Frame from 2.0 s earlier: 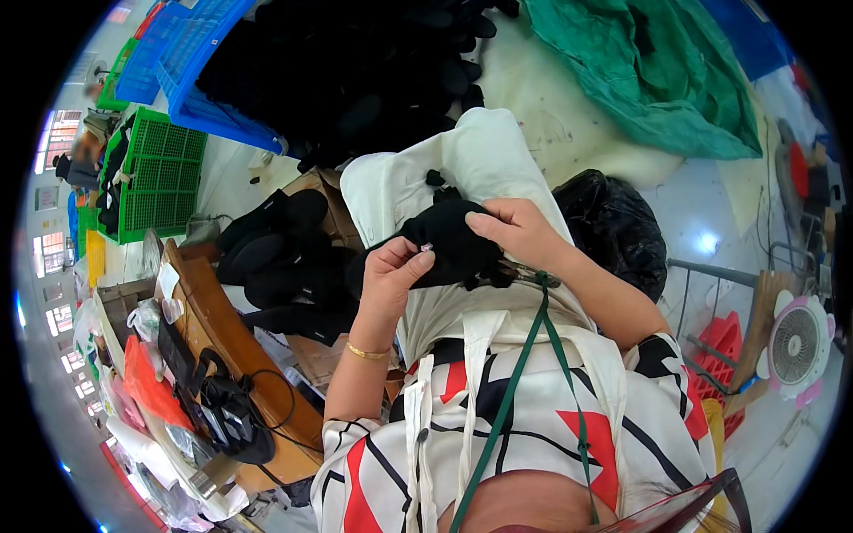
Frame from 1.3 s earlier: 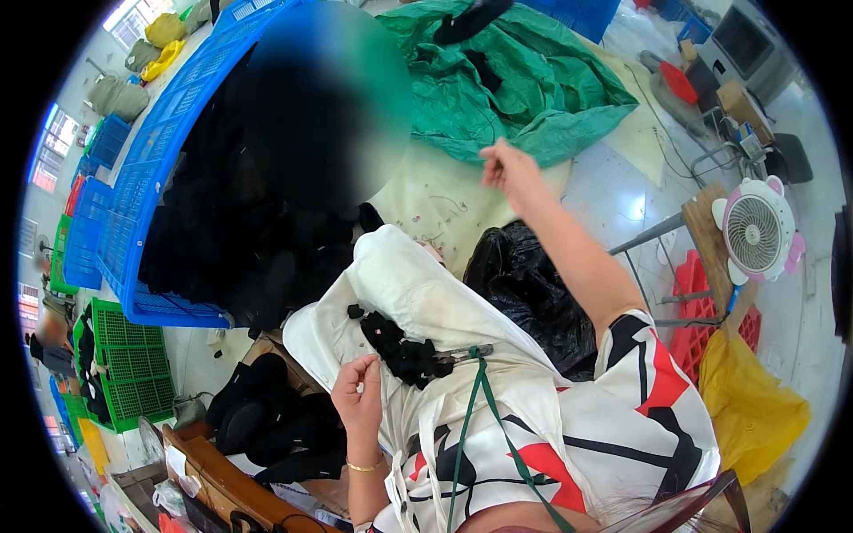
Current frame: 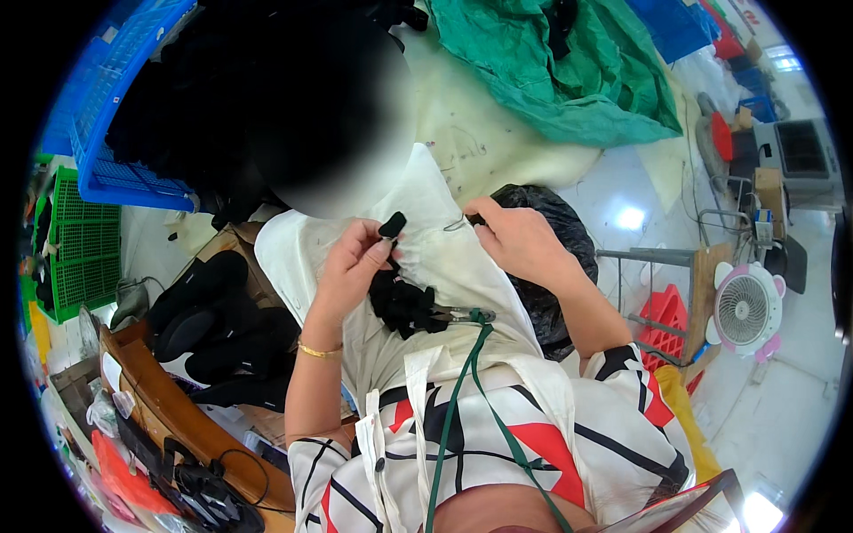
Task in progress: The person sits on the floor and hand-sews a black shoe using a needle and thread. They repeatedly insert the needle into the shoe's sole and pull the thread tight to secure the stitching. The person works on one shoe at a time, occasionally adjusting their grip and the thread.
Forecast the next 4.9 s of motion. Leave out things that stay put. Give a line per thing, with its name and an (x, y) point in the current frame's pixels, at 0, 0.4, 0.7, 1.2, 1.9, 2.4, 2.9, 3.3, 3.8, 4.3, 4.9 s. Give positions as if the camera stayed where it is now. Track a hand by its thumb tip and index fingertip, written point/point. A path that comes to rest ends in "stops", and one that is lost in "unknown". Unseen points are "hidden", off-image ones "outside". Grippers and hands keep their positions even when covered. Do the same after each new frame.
small black bow with rhinestone: (391, 229) (419, 217) (427, 231) (389, 241) (383, 272) (383, 290) (385, 311) (388, 317) (392, 326) (396, 322) (382, 301)
sewing needle with black thread: (467, 217) (450, 242) (460, 249) (454, 220) (419, 246) (393, 266) (397, 306) (396, 312) (397, 322) (398, 323) hidden
left hand: (385, 242)/(390, 236) (407, 221)/(430, 216) (419, 234)/(431, 239) (379, 249)/(380, 245) (385, 283)/(379, 267) (383, 299)/(381, 290) (383, 319)/(382, 304) (385, 323)/(385, 308) (390, 329)/(389, 317) (396, 327)/(392, 313) (390, 312)/(383, 297)
right hand: (483, 229)/(475, 210) (455, 258)/(443, 239) (473, 258)/(462, 247) (459, 197)/(450, 200) (398, 270)/(401, 266) (407, 270)/(405, 271) (418, 301)/(407, 300) (421, 306)/(407, 307) (409, 316)/(406, 318) (403, 316)/(396, 301) (382, 326)/(383, 320)

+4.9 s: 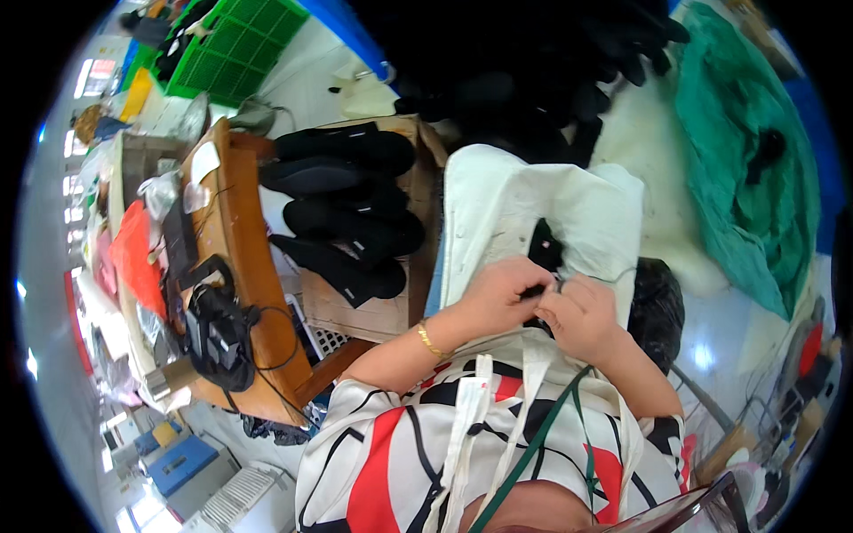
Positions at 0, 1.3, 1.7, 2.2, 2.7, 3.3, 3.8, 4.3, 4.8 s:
black cloth shoe: (341, 141) (341, 141) (350, 146) (371, 103) (527, 184) (494, 246) stops
small black bow with rhinestone: (549, 288) (552, 246) (539, 250) (552, 249) (615, 235) (540, 231) (508, 274) stops
left hand: (543, 300)/(549, 285) (333, 173)/(338, 145) (324, 146)/(327, 142) (332, 123)/(334, 110) (532, 186)/(549, 181) (490, 239)/(493, 252) (506, 247)/(506, 245) (504, 249)/(502, 240) (504, 251)/(503, 247)
right hand: (537, 309)/(544, 306) (564, 253)/(563, 246) (551, 259)/(552, 253) (558, 252)/(556, 245) (615, 256)/(622, 235) (550, 242)/(549, 236) (543, 263)/(538, 256) (537, 267)/(533, 259) (533, 266)/(532, 258)

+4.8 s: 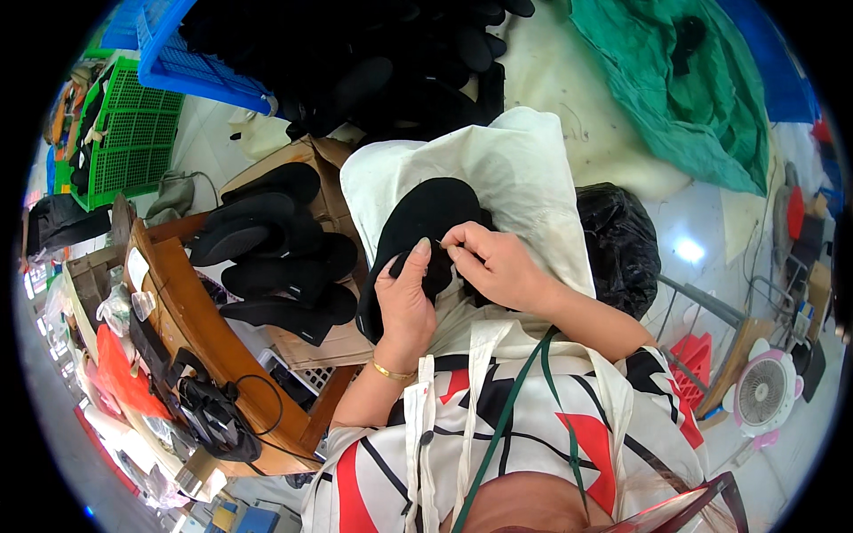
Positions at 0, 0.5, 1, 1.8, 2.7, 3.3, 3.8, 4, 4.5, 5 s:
black cloth shoe: (418, 241) (417, 243) (405, 258) (483, 228) (470, 222) (464, 211) stops
small black bow with rhinestone: (437, 270) (434, 272) (436, 271) (444, 242) (459, 247) (467, 249) (467, 249) (468, 250) (474, 259) (478, 255)
sewing needle with black thread: (441, 244) (438, 243) (491, 231) (568, 214) (517, 235) (480, 251) (475, 250) (474, 251) (484, 260) (489, 255)
left hand: (422, 247)/(420, 243) (420, 246)/(419, 241) (459, 263)/(456, 277) (469, 228)/(468, 238) (480, 265)/(468, 250) (456, 245)/(463, 246) (456, 245)/(462, 246) (456, 246)/(462, 245) (471, 258)/(470, 250) (482, 261)/(478, 248)
right hand: (455, 252)/(452, 244) (448, 250)/(448, 241) (458, 255)/(460, 246) (585, 204)/(576, 209) (689, 201)/(686, 208) (501, 264)/(494, 256) (495, 262)/(485, 252) (494, 261)/(484, 251) (497, 265)/(492, 264) (494, 259)/(496, 262)

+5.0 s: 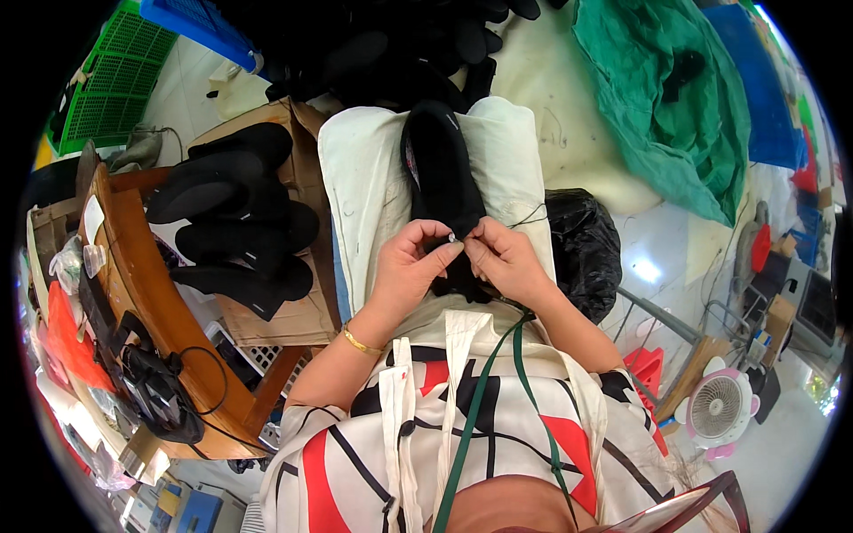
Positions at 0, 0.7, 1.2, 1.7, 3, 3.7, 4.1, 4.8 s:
black cloth shoe: (443, 187) (441, 186) (441, 186) (442, 186) (442, 192) (440, 207) stops
small black bow with rhinestone: (450, 237) (450, 234) (451, 234) (454, 237) (453, 241) (433, 259) (438, 271) (429, 283)
sewing needle with black thread: (461, 240) (460, 237) (463, 239) (463, 240) (475, 216) (436, 256) (474, 231) (453, 253)
left hand: (454, 245)/(451, 231) (450, 241)/(449, 235) (453, 242)/(450, 237) (455, 246)/(451, 240) (451, 250)/(448, 241) (434, 266)/(435, 253) (434, 277)/(437, 264) (419, 286)/(431, 275)
right hand: (467, 244)/(468, 248) (467, 244)/(464, 245) (472, 250)/(468, 248) (467, 244)/(468, 249) (479, 230)/(472, 214) (450, 257)/(451, 252) (485, 217)/(476, 232) (659, 192)/(657, 184)

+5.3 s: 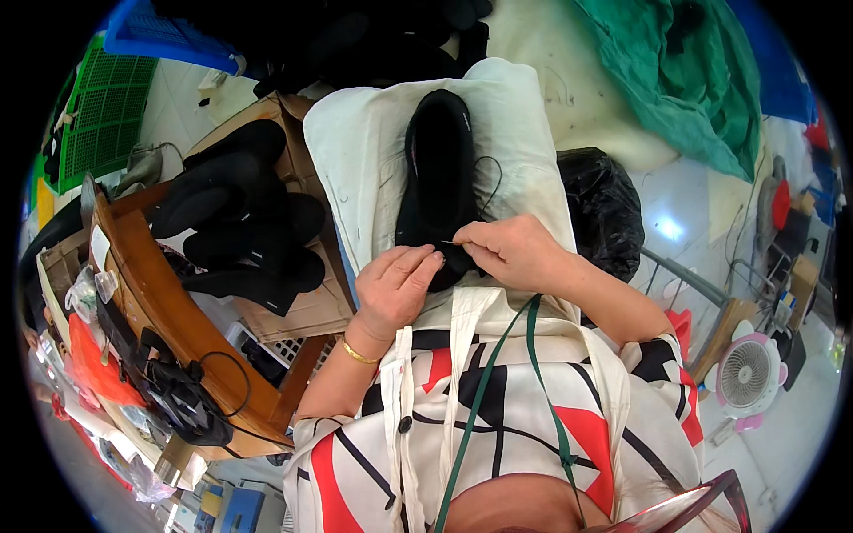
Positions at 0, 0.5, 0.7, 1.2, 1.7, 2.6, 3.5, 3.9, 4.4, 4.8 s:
sewing needle with black thread: (448, 243) (448, 242) (443, 242) (420, 242) (431, 245) (450, 251) (442, 248) hidden hidden hidden
right hand: (474, 249)/(462, 239) (468, 247)/(459, 240) (458, 243)/(456, 235) (435, 238)/(441, 231) (622, 82)/(605, 84) (473, 256)/(461, 248) (457, 260)/(462, 252) (439, 244)/(446, 233) (432, 241)/(430, 235) (424, 237)/(426, 233)

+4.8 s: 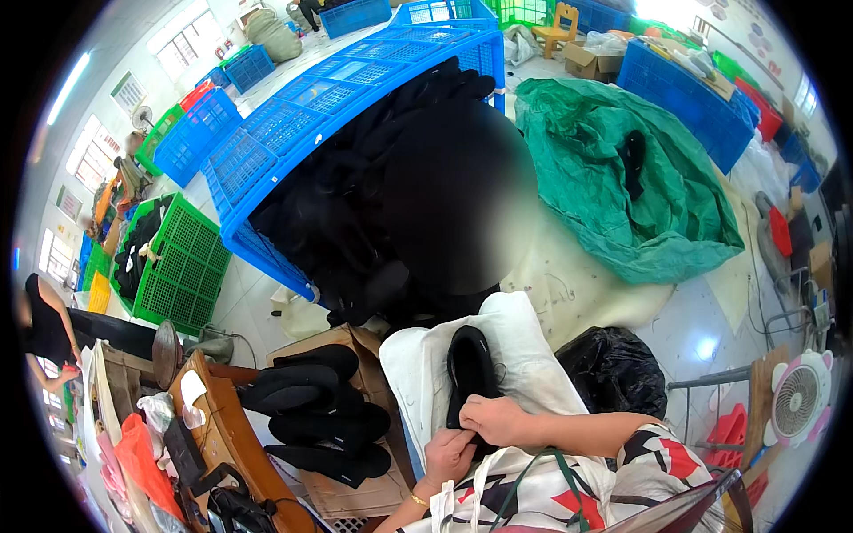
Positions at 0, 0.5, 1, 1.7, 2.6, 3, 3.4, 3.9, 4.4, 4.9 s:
black cloth shoe: (471, 380) (467, 385) (473, 398) (470, 388) (472, 388) (471, 387) (442, 358) (435, 416) (432, 408) (432, 407)
small black bow with rhinestone: hidden (477, 435) (478, 432) (478, 431) (480, 431) (478, 417) (460, 410) (436, 399) (410, 387) (418, 391)
sewing needle with black thread: hidden hidden (567, 292) (470, 403) (460, 381) (461, 386) (462, 391) (466, 375) (470, 361) hidden
left hand: (473, 443)/(474, 433) (475, 440)/(476, 430) (468, 442)/(471, 431) (467, 439)/(472, 427) (477, 435)/(474, 429) (476, 444)/(447, 437) (413, 417)/(406, 403) (388, 370)/(384, 361) (400, 388)/(390, 395) (416, 399)/(403, 394)
right hand: (464, 424)/(466, 422) (471, 376)/(474, 385) (572, 292)/(568, 290) (490, 414)/(487, 410) (463, 387)/(475, 389) (477, 387)/(479, 395) (467, 397)/(478, 400) (517, 381)/(529, 380) (473, 366)/(477, 362) (433, 392)/(426, 382)

